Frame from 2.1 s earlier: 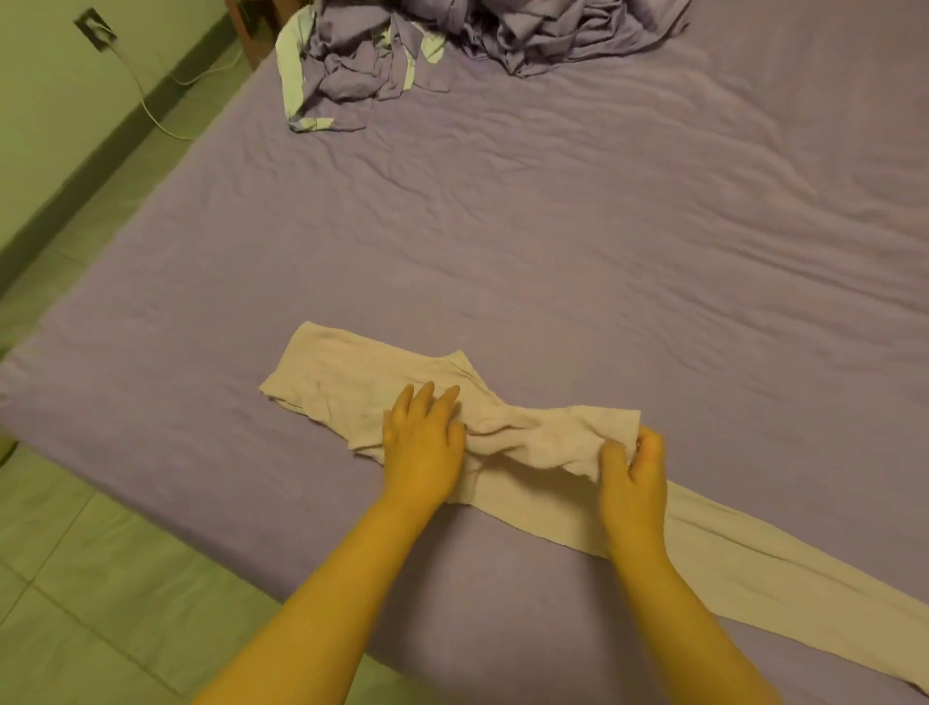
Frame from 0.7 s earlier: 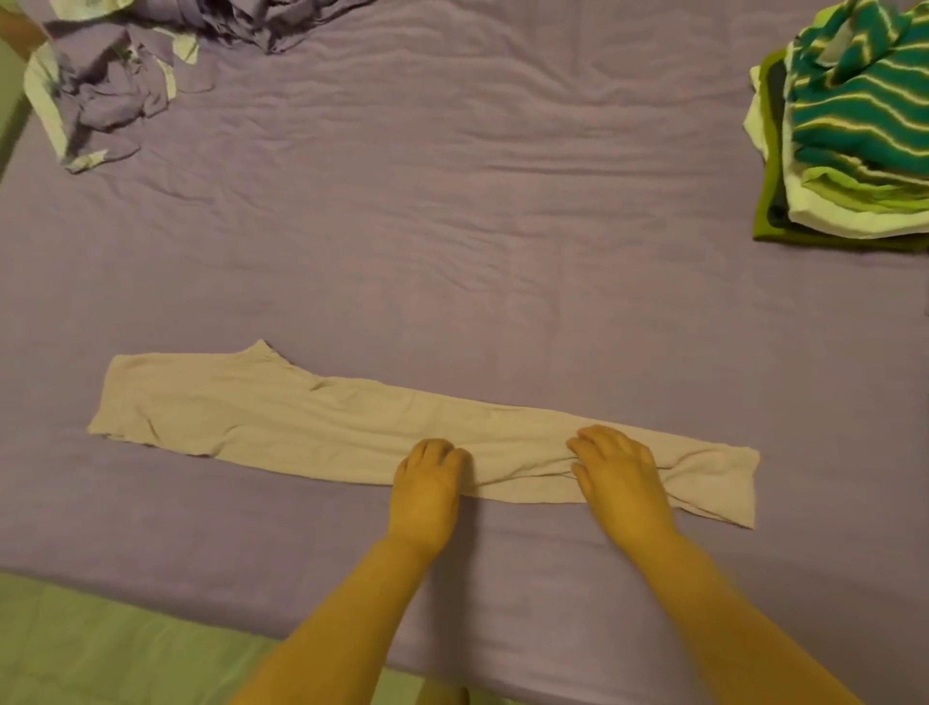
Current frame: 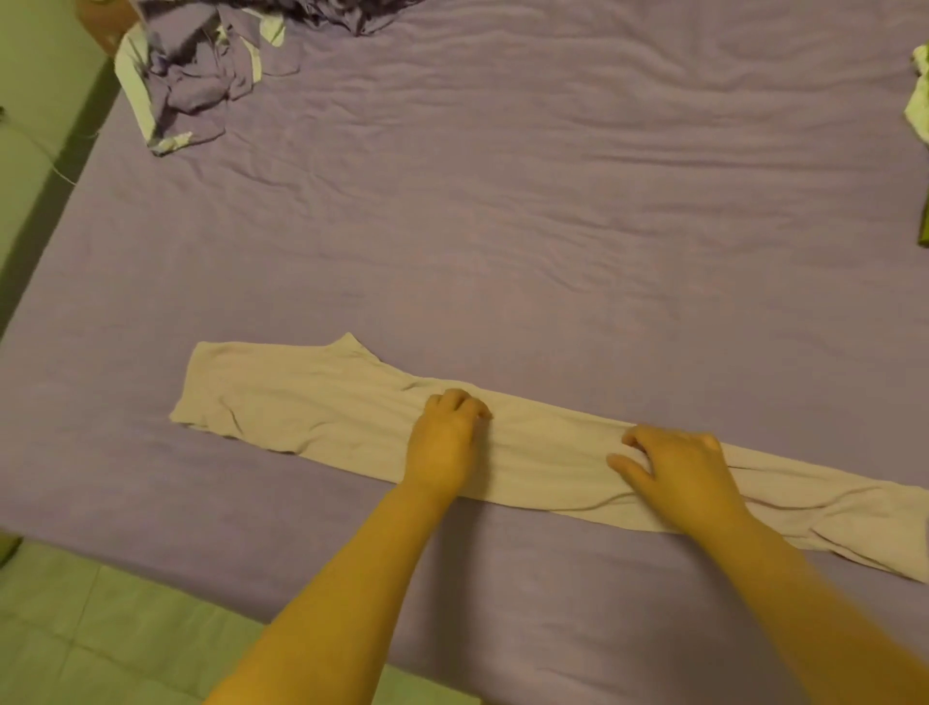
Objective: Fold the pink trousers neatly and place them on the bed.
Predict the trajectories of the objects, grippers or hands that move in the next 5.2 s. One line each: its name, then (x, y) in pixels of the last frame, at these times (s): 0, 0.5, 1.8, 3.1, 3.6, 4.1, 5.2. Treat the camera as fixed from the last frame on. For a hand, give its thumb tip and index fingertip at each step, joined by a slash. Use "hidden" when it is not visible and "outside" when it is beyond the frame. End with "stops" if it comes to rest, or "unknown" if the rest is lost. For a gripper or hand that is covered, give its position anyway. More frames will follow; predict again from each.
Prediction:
pink trousers: (537, 454) (514, 446) (498, 442) (534, 448) (533, 447) (537, 444) (522, 447)
left hand: (470, 416)/(480, 408) (451, 366)/(448, 370) (629, 491)/(635, 472) (722, 520)/(695, 509) (719, 487)/(708, 484) (731, 434)/(715, 430) (659, 460)/(650, 470)
right hand: (613, 451)/(622, 438) (622, 458)/(631, 447) (886, 516)/outside outside outside outside outside

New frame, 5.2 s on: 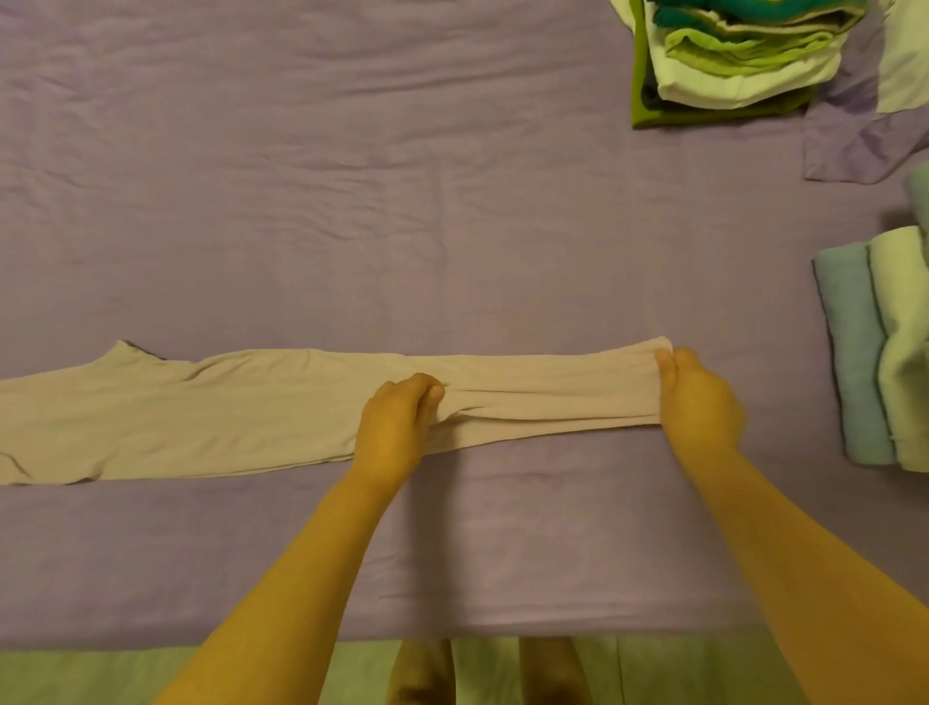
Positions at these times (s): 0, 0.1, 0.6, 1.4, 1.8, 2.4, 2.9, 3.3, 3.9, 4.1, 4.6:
pink trousers: (298, 408) (298, 410) (288, 409) (293, 411) (289, 410) (341, 406) (270, 409) (291, 401) (276, 412) stops
left hand: (431, 384)/(432, 395) (435, 385)/(435, 401) (432, 381)/(437, 401) (448, 449)/(443, 367) (418, 389)/(402, 346) (333, 403)/(301, 366) (192, 398)/(177, 362) (176, 402)/(147, 353) (396, 446)/(396, 404) (413, 441)/(404, 389) (523, 404)/(517, 389)
right hand: (669, 353)/(676, 371) (672, 351)/(675, 364) (709, 322)/(690, 344) (631, 408)/(623, 369) (512, 368)/(515, 366) (460, 415)/(447, 393) (295, 410)/(309, 367) (217, 422)/(231, 384) (458, 404)/(496, 389) (530, 382)/(546, 378) (597, 377)/(635, 338)

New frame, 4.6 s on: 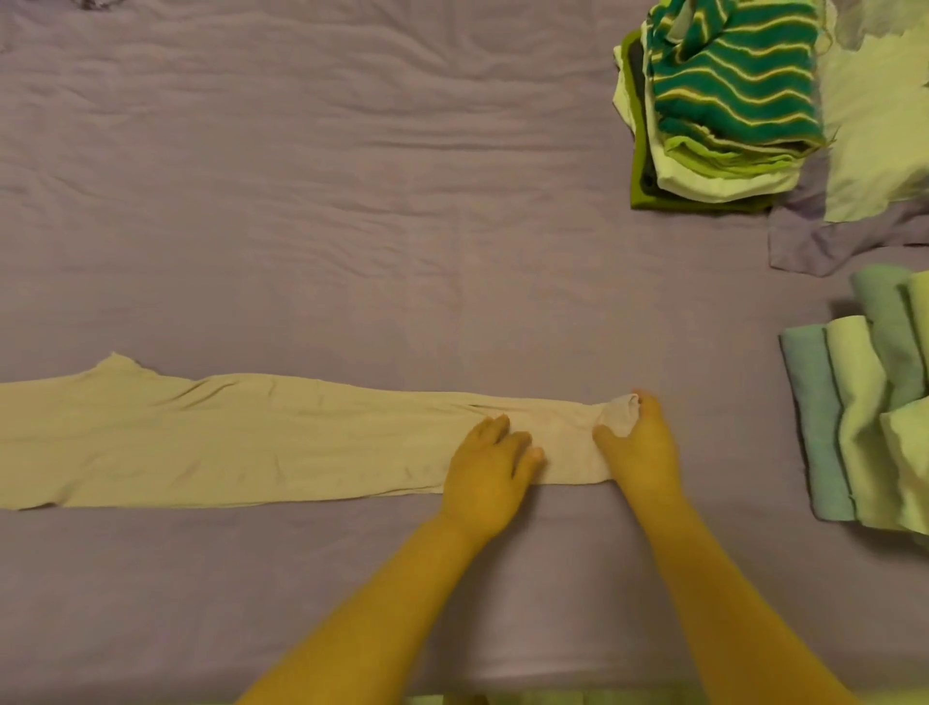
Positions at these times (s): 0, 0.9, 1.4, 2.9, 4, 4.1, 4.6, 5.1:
pink trousers: (290, 439) (179, 435) (145, 437) outside (29, 445) (31, 446) outside outside
left hand: (536, 447)/(525, 432) (228, 432)/(226, 426) (214, 411)/(204, 410) (40, 416)/(43, 430) outside outside outside (88, 666)/(88, 664)
right hand: (601, 426)/(635, 391) (358, 450)/(386, 441) (364, 445)/(381, 438) (116, 431)/(141, 395) (90, 437)/(173, 404) (99, 436)/(175, 426) (54, 439)/(122, 411) outside

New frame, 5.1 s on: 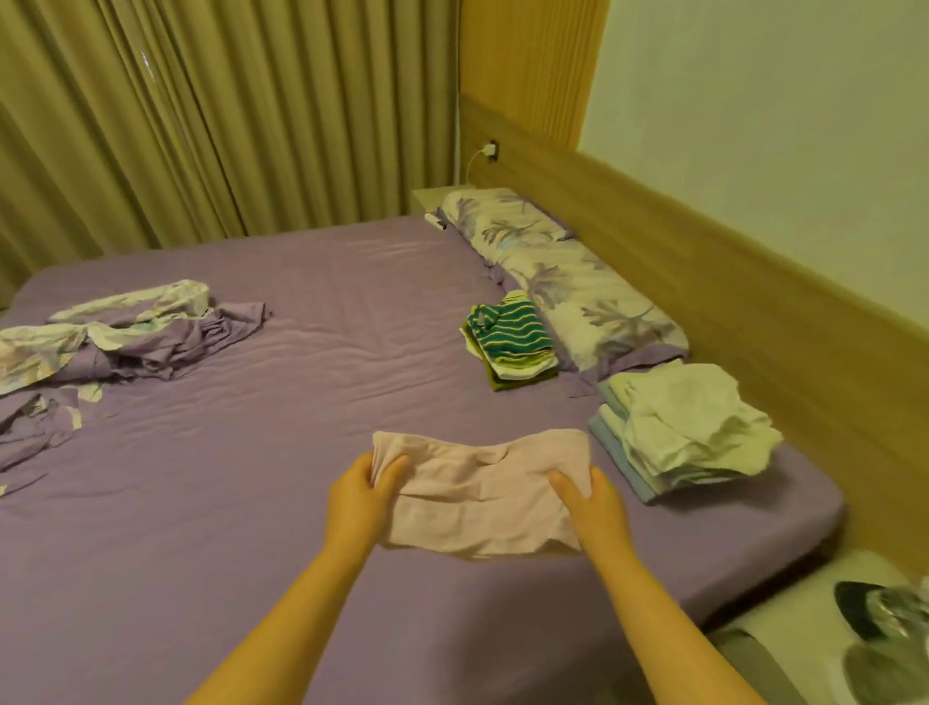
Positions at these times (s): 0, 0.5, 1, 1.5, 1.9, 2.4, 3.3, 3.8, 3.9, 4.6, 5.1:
pink trousers: (483, 494) (631, 447) (683, 401) (670, 429) (679, 436) stops
folded clothes stack with green striped shirt: (511, 339) (511, 339) (511, 339) (511, 339) (511, 339) (511, 339) (509, 337) (525, 316) (534, 306) (697, 293) (712, 380)
left hand: (404, 460)/(391, 485) (580, 392)/(571, 401) (650, 353)/(643, 362) (632, 389)/(631, 400) (605, 377)/(588, 380) (510, 334)/(490, 331) (500, 325)/(490, 340) (512, 307)/(513, 322) (522, 296)/(522, 311) (694, 278)/(670, 300) (717, 367)/(687, 387)
right hand: (554, 471)/(565, 467) (733, 408)/(729, 408) (766, 353)/(760, 355) (742, 378)/(741, 370) (656, 354)/(652, 348) (552, 324)/(557, 320) (517, 329)/(527, 329) (536, 310)/(534, 319) (545, 300)/(543, 309) (717, 284)/(707, 296) (730, 372)/(723, 380)

